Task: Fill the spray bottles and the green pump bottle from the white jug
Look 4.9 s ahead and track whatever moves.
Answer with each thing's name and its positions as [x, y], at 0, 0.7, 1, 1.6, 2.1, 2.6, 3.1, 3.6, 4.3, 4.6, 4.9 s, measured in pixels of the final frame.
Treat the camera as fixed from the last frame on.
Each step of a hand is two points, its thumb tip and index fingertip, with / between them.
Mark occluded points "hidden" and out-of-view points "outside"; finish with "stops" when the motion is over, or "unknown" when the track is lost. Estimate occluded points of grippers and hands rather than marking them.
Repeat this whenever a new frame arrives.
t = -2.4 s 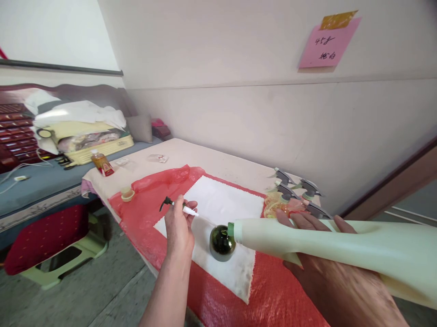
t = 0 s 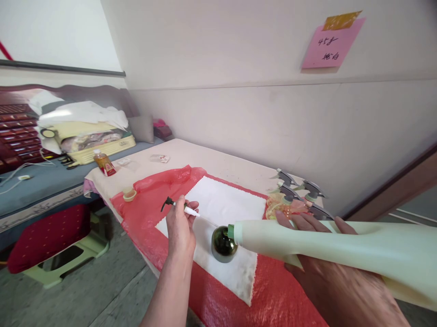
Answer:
white detergent jug: [341, 248] [313, 223] [304, 214] [255, 210] stops
green pump bottle: [224, 244] [224, 244] [224, 244] [224, 244] [231, 247] [239, 235] [247, 242] [237, 237] [246, 247] [249, 241] [250, 246]
black pump head with white tube: [178, 206] [178, 206] [188, 207] [222, 213] [225, 222] [207, 209] [207, 204] [196, 201] [205, 201] stops
left hand: [184, 195]/[186, 202] [185, 196]/[187, 202] [195, 197]/[196, 203] [235, 214]/[232, 217] [235, 239]/[235, 230] [225, 213]/[225, 210] [223, 204]/[225, 210] [209, 198]/[211, 207] [221, 205]/[216, 211] stops

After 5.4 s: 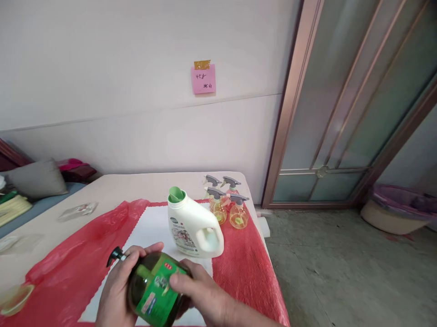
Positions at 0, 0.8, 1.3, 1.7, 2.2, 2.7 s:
white detergent jug: [192, 225] [192, 225] [177, 227] [166, 224] stops
green pump bottle: [158, 289] [168, 288] [132, 281] [136, 296] [197, 280] [226, 234]
black pump head with white tube: [118, 256] [131, 257] [85, 271] [113, 261] [189, 241] [228, 214]
left hand: [143, 247]/[143, 255] [157, 249]/[158, 252] [114, 250]/[120, 253] [138, 248]/[145, 251] [193, 256]/[190, 239] [200, 259]/[200, 253]
right hand: [167, 289]/[166, 272] [209, 235]/[212, 217] [194, 236]/[196, 236] [179, 251]/[182, 238] [205, 288]/[196, 248] [226, 238]/[229, 217]

